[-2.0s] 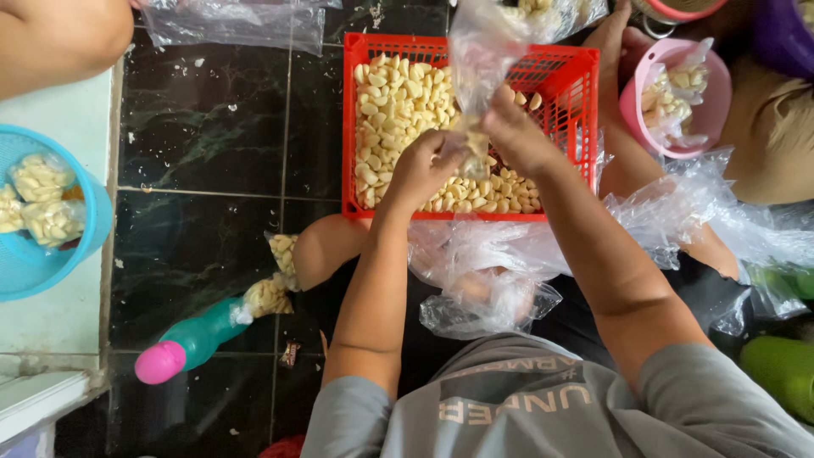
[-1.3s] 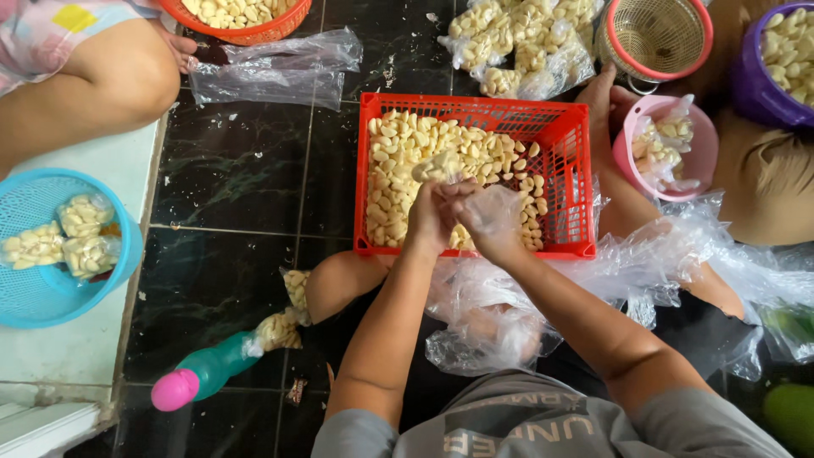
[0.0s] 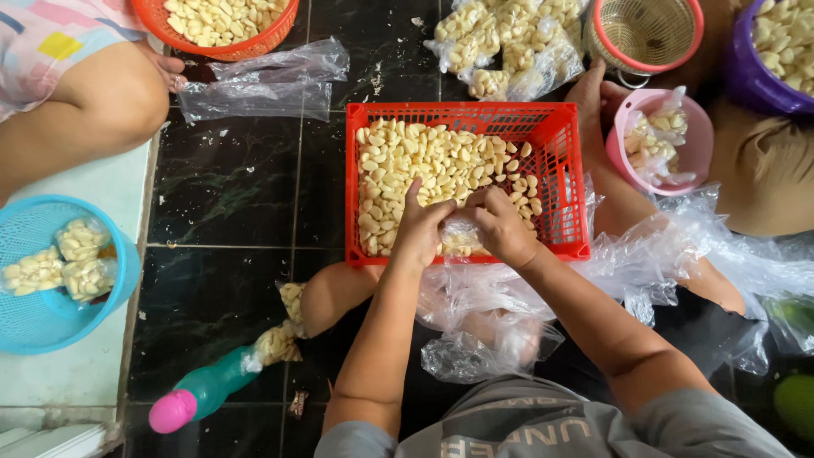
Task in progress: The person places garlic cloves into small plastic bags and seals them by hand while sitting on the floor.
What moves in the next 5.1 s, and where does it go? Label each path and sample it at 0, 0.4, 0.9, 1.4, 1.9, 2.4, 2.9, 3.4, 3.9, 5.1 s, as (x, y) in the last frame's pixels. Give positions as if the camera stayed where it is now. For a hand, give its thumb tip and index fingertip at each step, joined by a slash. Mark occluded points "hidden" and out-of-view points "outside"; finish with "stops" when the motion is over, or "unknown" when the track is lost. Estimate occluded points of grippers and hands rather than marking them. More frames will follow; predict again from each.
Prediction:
small clear plastic bag of garlic: (458, 235) (462, 234) (463, 214) (494, 213) (666, 122) (663, 126) hidden hidden hidden hidden
small clear plastic bag of garlic: hidden hidden hidden hidden hidden (460, 292) (515, 253) (498, 179) (455, 176) (507, 184)
left hand: (453, 203)/(416, 181) (461, 217)/(443, 166) (463, 218)/(468, 180) (483, 224)/(491, 178) (465, 206)/(461, 173) (458, 202)/(460, 177) (465, 220)/(512, 216) (450, 188)/(419, 159) (481, 207)/(464, 209) (466, 218)/(457, 186)
right hand: (467, 217)/(457, 215) (470, 212)/(469, 173) (455, 214)/(456, 198) (500, 177)/(509, 168) (683, 121)/(708, 106) (465, 301)/(465, 291) (531, 219)/(524, 217) (533, 167)/(546, 165) (473, 217)/(476, 205) (491, 209)/(484, 218)

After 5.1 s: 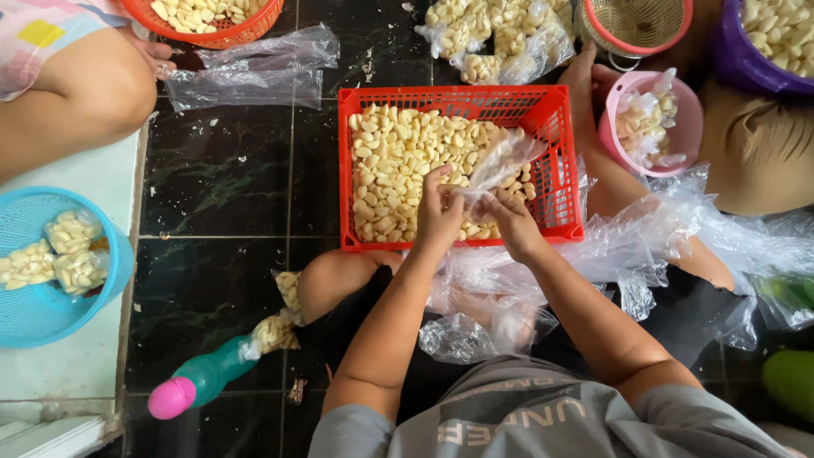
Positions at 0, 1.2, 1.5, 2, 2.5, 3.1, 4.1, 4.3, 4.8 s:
small clear plastic bag of garlic: (499, 168) (486, 193) (471, 184) (478, 198) (469, 202) (452, 185) (424, 174) (423, 170) (437, 183)
left hand: (459, 203)/(449, 171) (484, 217)/(480, 207) (459, 202)/(456, 186) (476, 225)/(473, 187) (466, 209)/(465, 191) (446, 186)/(436, 174) (421, 163)/(411, 155) (409, 159)/(404, 157) (430, 170)/(425, 171)
right hand: (483, 193)/(476, 203) (493, 204)/(493, 191) (478, 215)/(481, 194) (472, 216)/(482, 184) (475, 215)/(474, 165) (462, 190)/(450, 171) (424, 184)/(415, 189) (418, 205)/(419, 200) (449, 177)/(447, 155)

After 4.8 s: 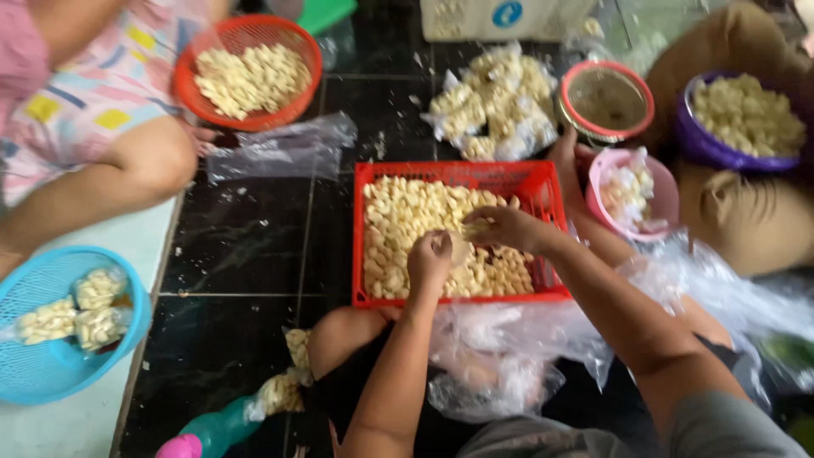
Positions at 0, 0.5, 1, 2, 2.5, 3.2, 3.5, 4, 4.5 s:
small clear plastic bag of garlic: (454, 249) (460, 260) (467, 260) (463, 260) (475, 256) (448, 243) (449, 244) (449, 245) (446, 250)
left hand: (448, 238)/(442, 239) (444, 235)/(448, 236) (452, 237)/(457, 240) (452, 239)/(453, 240) (451, 241)/(453, 240) (430, 231)/(431, 228) stops
right hand: (466, 244)/(462, 224) (458, 263)/(449, 245) (446, 239)/(457, 239) (456, 254)/(458, 239) (455, 259)/(458, 251) (445, 293)/(456, 262) (457, 293)/(464, 269) (472, 284)/(471, 280) (438, 253)/(434, 238)

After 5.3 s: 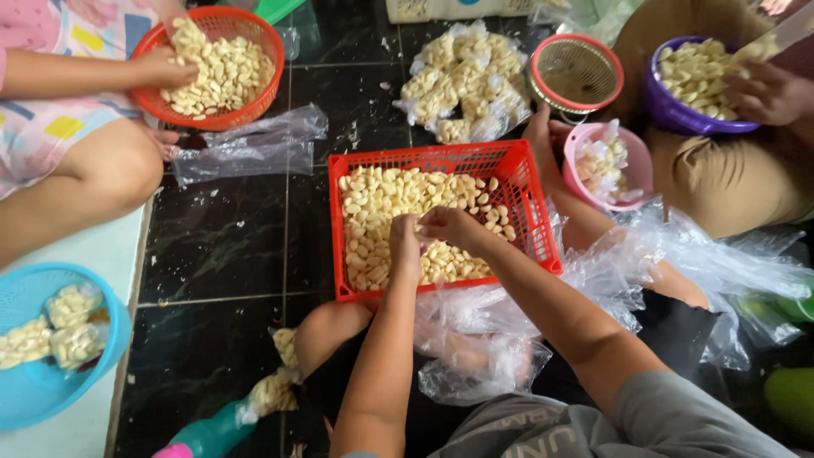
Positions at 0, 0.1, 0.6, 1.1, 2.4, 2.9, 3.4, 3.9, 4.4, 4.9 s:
small clear plastic bag of garlic: (425, 235) (428, 233) (417, 241) (417, 237) (425, 246) (425, 238) (436, 234) (435, 231) (454, 205) (419, 220)
left hand: (414, 214)/(414, 217) (416, 214)/(414, 215) (406, 219)/(403, 216) (409, 218)/(406, 217) (414, 223)/(415, 222) (419, 223)/(419, 221) (423, 228)/(420, 225) (404, 217)/(411, 208) (419, 227)/(451, 251) (431, 239)/(446, 231)
right hand: (422, 233)/(422, 223) (424, 232)/(428, 223) (434, 251)/(440, 229) (441, 285)/(448, 256) (418, 238)/(419, 232) (433, 239)/(436, 228) (457, 214)/(456, 209) (458, 188)/(454, 190) (428, 218)/(431, 206) (455, 247)/(452, 252)

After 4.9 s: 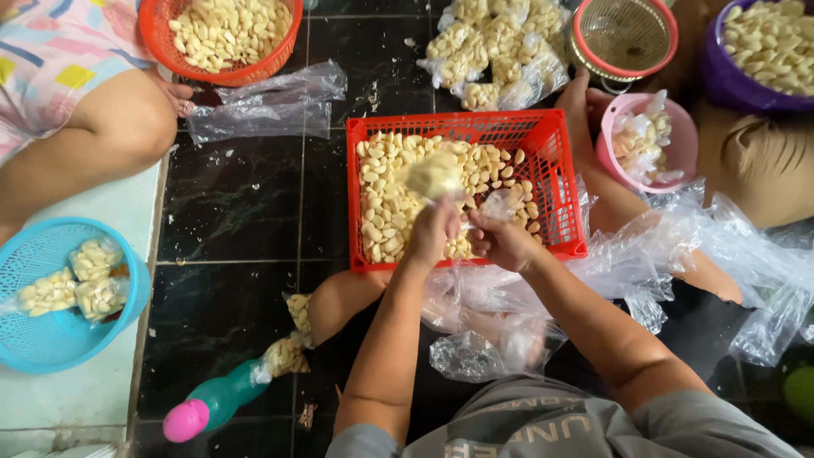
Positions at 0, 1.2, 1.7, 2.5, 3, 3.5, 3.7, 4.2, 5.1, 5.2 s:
small clear plastic bag of garlic: (439, 181) (463, 228) (465, 225) (504, 211) (662, 132) (676, 148) stops
small clear plastic bag: hidden hidden hidden hidden hidden (466, 275) (479, 263) (522, 160) (453, 188) (451, 182)
left hand: (449, 203)/(466, 195) (460, 207)/(418, 168) (464, 217)/(465, 181) (502, 226)/(509, 199) (462, 205)/(451, 178) (435, 196)/(432, 179) (441, 198)/(438, 181) (490, 224)/(497, 228) (452, 190)/(458, 204) (458, 192)/(457, 209)
right hand: (473, 212)/(470, 218) (473, 218)/(470, 177) (468, 212)/(472, 197) (502, 181)/(516, 170) (684, 125)/(697, 112) (465, 277)/(467, 255) (486, 246)/(487, 247) (565, 129)/(578, 125) (490, 220)/(497, 192) (461, 250)/(471, 200)

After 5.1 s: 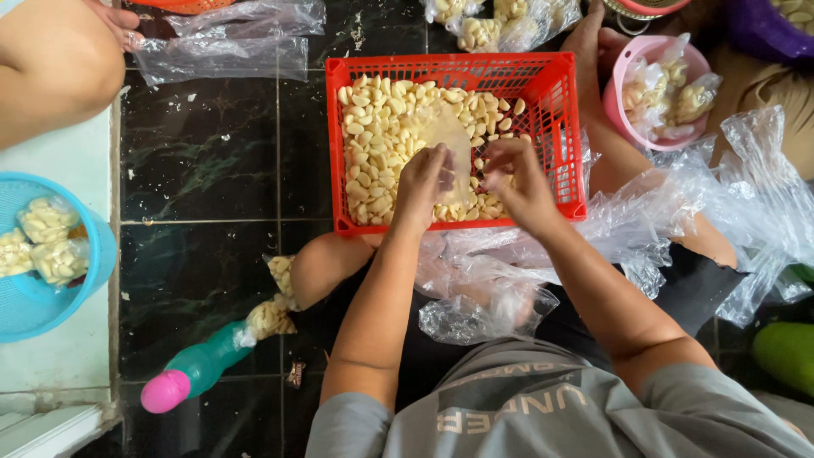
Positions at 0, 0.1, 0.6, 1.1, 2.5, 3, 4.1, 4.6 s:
small clear plastic bag: (444, 142) (442, 135) (457, 145) (482, 145) (474, 179) (419, 141) (379, 129) (439, 136)
left hand: (443, 145)/(449, 160) (449, 147)/(448, 166) (459, 157)/(462, 173) (459, 158)/(459, 168) (483, 193)/(479, 173) (400, 134)/(395, 127) (361, 125)/(359, 121) (426, 116)/(421, 121)
right hand: (483, 179)/(493, 148) (450, 212)/(464, 157) (485, 170)/(482, 155) (486, 160)/(482, 167) (488, 185)/(486, 146) (424, 167)/(429, 137) (375, 184)/(376, 171) (451, 131)/(453, 138)

